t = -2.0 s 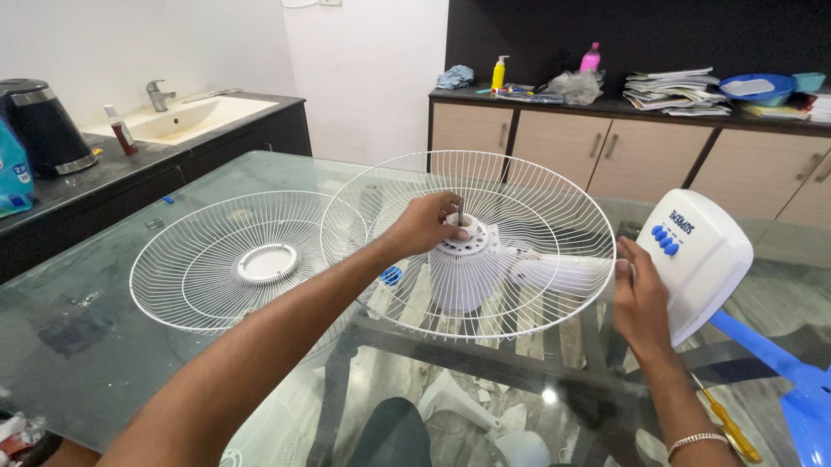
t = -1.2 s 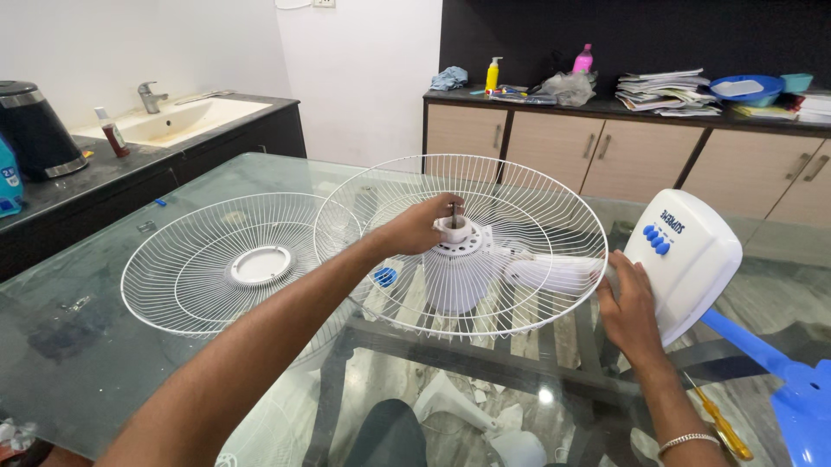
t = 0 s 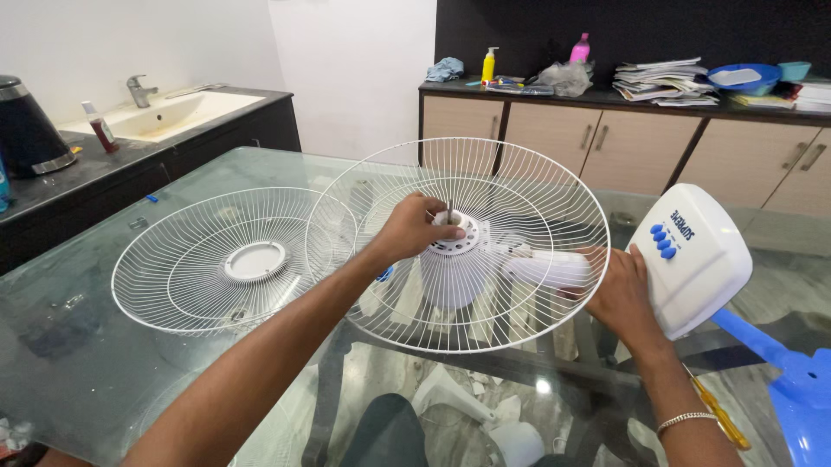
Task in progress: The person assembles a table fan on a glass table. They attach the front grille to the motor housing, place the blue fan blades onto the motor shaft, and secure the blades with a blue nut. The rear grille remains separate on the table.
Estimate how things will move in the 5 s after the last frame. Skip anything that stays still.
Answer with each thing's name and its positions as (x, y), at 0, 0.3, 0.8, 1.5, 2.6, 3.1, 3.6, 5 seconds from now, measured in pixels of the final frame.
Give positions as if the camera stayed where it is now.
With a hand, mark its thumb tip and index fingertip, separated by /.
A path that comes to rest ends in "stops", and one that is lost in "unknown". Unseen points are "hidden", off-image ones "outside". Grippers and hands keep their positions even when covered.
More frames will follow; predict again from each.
white wire grille with perforated hub: (457, 243) (457, 245) (457, 248) (456, 245) (456, 240) (457, 246) (460, 251) (464, 263)
left hand: (461, 236)/(448, 214) (462, 240)/(447, 215) (451, 242)/(460, 200) (448, 240)/(453, 215) (464, 241)/(437, 225) (451, 241)/(450, 214) (461, 231)/(442, 216) (468, 235)/(447, 220)
right hand: (559, 292)/(581, 252) (564, 290)/(577, 251) (564, 290)/(579, 253) (563, 294)/(580, 253) (565, 293)/(582, 256) (563, 295)/(582, 257) (571, 290)/(580, 252) (579, 249)/(581, 254)

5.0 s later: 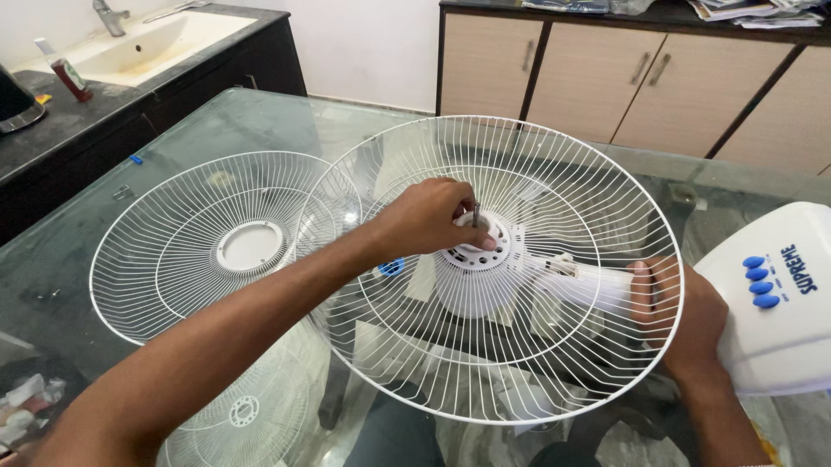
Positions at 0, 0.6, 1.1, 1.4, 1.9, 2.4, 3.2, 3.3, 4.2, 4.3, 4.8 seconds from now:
white wire grille with perforated hub: (486, 263) (469, 260) (466, 264) (470, 264) stops
white table fan body with blue buttons: (619, 292) (628, 293) (637, 293) stops
left hand: (495, 248)/(468, 220) (474, 247)/(462, 213) (478, 253)/(472, 217) (472, 251)/(462, 217) (460, 227)/(450, 208) (471, 253)/(486, 213) (502, 256)/(486, 216) (499, 255)/(490, 217) (483, 244)/(453, 214) (491, 244)/(453, 217) (470, 252)/(493, 216)
right hand: (639, 265)/(640, 269) (639, 268)/(645, 277) (689, 239)/(674, 226) (650, 233)/(666, 197) (637, 242)/(648, 202) (639, 244)/(648, 206) (636, 241)/(641, 211) stops

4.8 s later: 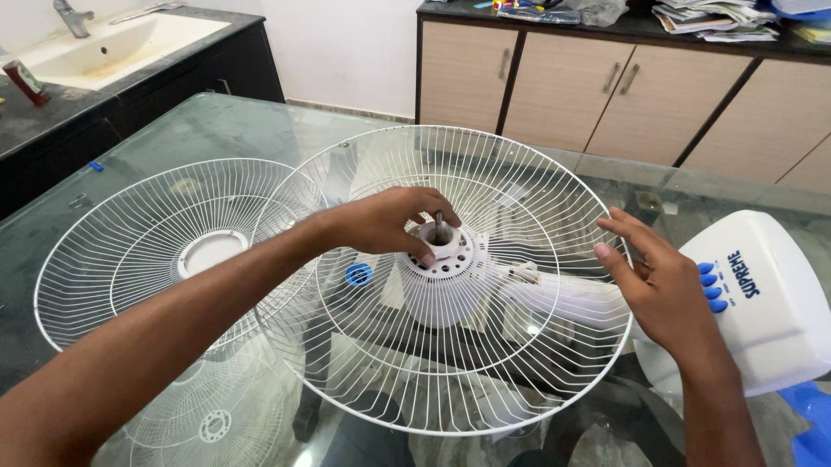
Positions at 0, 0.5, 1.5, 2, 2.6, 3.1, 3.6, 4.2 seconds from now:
left hand: (434, 263)/(457, 226) (425, 244)/(417, 218) (414, 253)/(413, 221) (451, 270)/(432, 232) (422, 243)/(435, 201) (457, 266)/(427, 228) (443, 269)/(452, 225) (443, 261)/(418, 228)

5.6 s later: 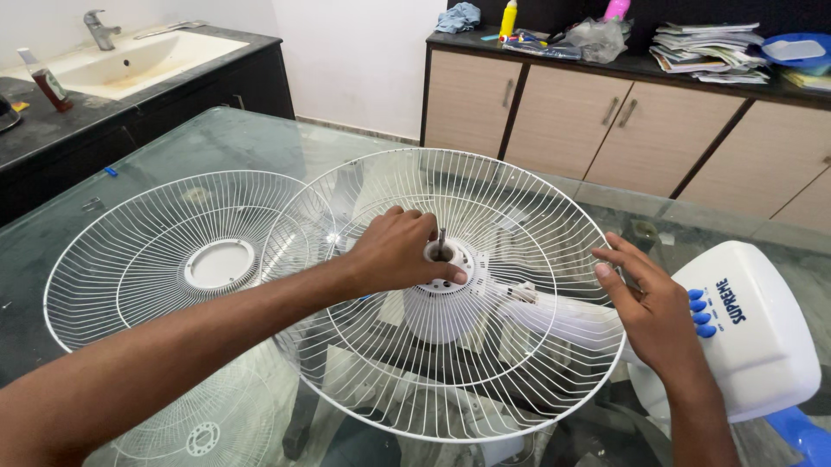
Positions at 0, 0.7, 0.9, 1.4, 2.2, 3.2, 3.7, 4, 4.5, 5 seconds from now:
left hand: (466, 287)/(427, 252) (441, 283)/(455, 231) (432, 282)/(461, 231) (423, 273)/(456, 224) (460, 281)/(437, 267) (430, 281)/(461, 222) (424, 267)/(454, 227) (425, 269)/(454, 228) (442, 290)/(432, 245) (441, 280)/(433, 256)

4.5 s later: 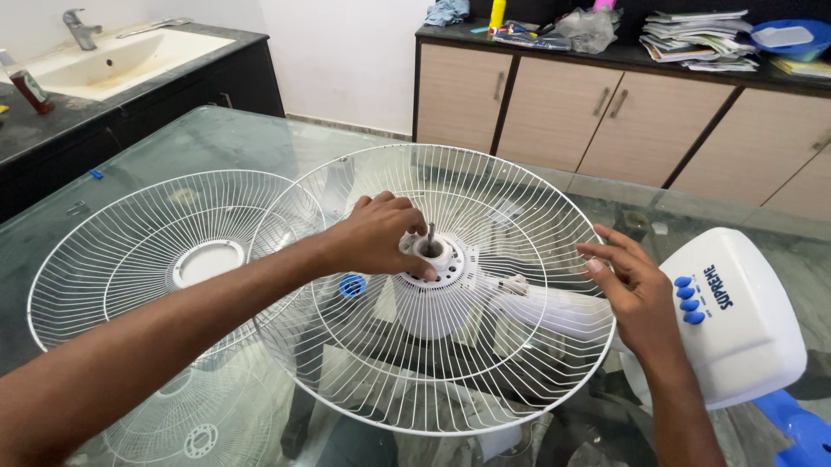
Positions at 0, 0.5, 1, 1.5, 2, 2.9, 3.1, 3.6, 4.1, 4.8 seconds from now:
white wire grille with perforated hub: (432, 284) (432, 284) (433, 285) (433, 284) (439, 284) (458, 269) (461, 270) (441, 274) stops
white table fan body with blue buttons: (575, 311) (575, 311) (575, 311) (575, 311) (582, 319) (590, 307) (594, 310) (586, 322) stops
blue three-blade fan propeller: (800, 433) (800, 433) (800, 433) (800, 433) (800, 433) (800, 433) (800, 433) (800, 433) (800, 433) (816, 441)
left hand: (432, 282)/(421, 237) (431, 272)/(422, 248) (425, 275)/(427, 232) (335, 199)/(318, 193) (289, 228)/(292, 212) (318, 231)/(317, 206) (322, 226)/(322, 205) (353, 228)/(322, 175) (549, 307)/(538, 229) outside/(757, 405)
right hand: (592, 264)/(582, 246) (593, 264)/(582, 248) (596, 259)/(582, 247) (612, 248)/(596, 234) (583, 322)/(586, 284) (591, 320)/(591, 279) (589, 326)/(598, 275) (621, 331)/(642, 287) (698, 378)/(738, 330) outside

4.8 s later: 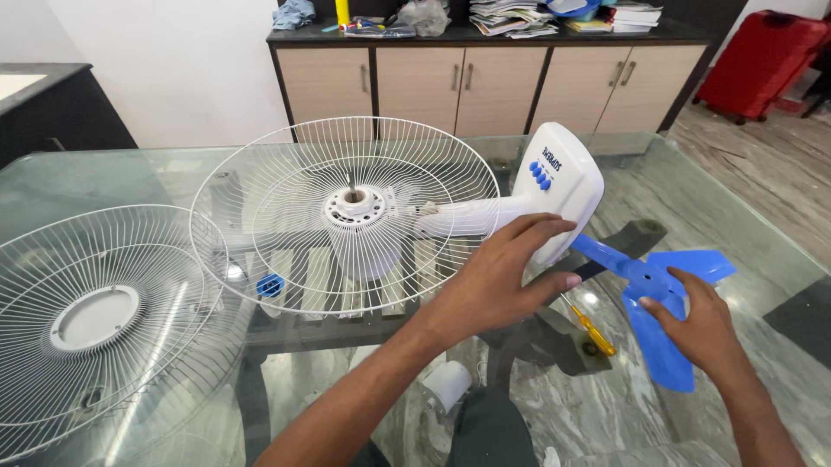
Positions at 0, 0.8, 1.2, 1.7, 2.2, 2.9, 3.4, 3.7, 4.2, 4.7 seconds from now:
blue three-blade fan propeller: (648, 278) (654, 280) (693, 269) (698, 215) (581, 133) (416, 122) (373, 130) (362, 141) (349, 152) (347, 158)
left hand: (580, 284)/(572, 224) (556, 294)/(552, 230) (529, 281)/(528, 231) (480, 237)/(476, 185) (366, 168)/(320, 113) (331, 179)/(274, 100) (339, 190)/(297, 140) (329, 186)/(298, 166) (322, 194)/(284, 185) (317, 200)/(284, 191)
right hand: (644, 301)/(672, 268) (635, 317)/(666, 291) (660, 305)/(704, 288) (664, 267)/(728, 241) (560, 218)/(620, 152) (431, 205)/(446, 134) (418, 197)/(427, 134) (422, 191)/(442, 147) (418, 196)/(432, 157) (419, 199)/(431, 158)

